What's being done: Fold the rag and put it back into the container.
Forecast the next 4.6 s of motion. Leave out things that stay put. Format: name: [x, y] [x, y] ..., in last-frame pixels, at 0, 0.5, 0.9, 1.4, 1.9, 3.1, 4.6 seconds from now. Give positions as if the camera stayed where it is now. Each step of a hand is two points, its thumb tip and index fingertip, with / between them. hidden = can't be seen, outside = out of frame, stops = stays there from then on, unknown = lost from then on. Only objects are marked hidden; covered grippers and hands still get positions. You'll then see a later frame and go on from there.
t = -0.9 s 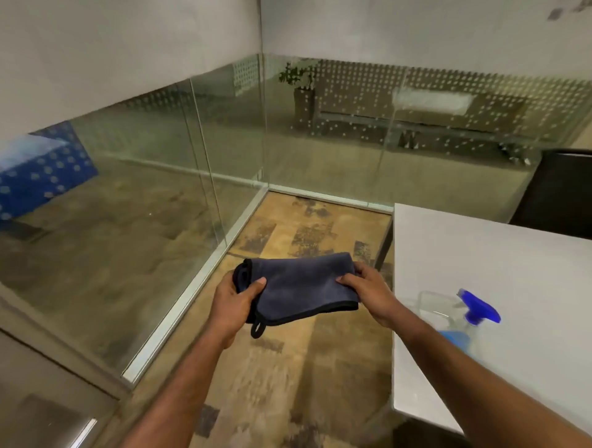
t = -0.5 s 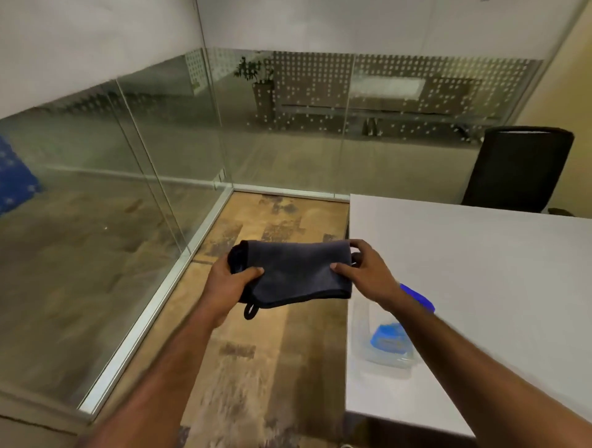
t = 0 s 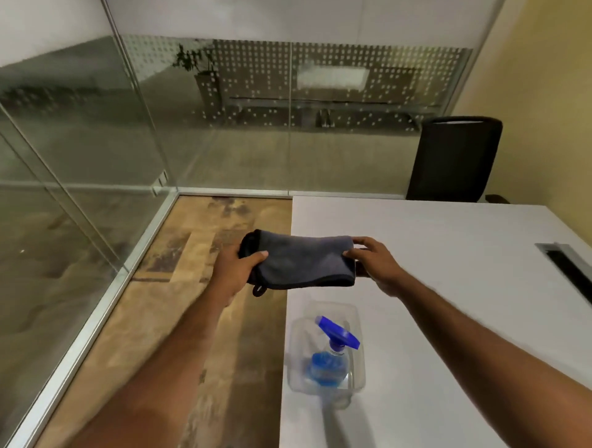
dark gray rag: [301, 261] [330, 309] [330, 313] [330, 320] [327, 322] [333, 334] [335, 321]
left hand: [265, 254]/[261, 248] [306, 304]/[298, 294] [306, 308]/[301, 301] [308, 315]/[302, 312] [316, 318]/[302, 303] [314, 311]/[313, 308] [331, 366]/[325, 347]
right hand: [347, 253]/[346, 243] [358, 306]/[363, 297] [357, 313]/[360, 307] [352, 318]/[354, 306] [342, 328]/[344, 326] [337, 329]/[339, 327] [351, 352]/[343, 346]

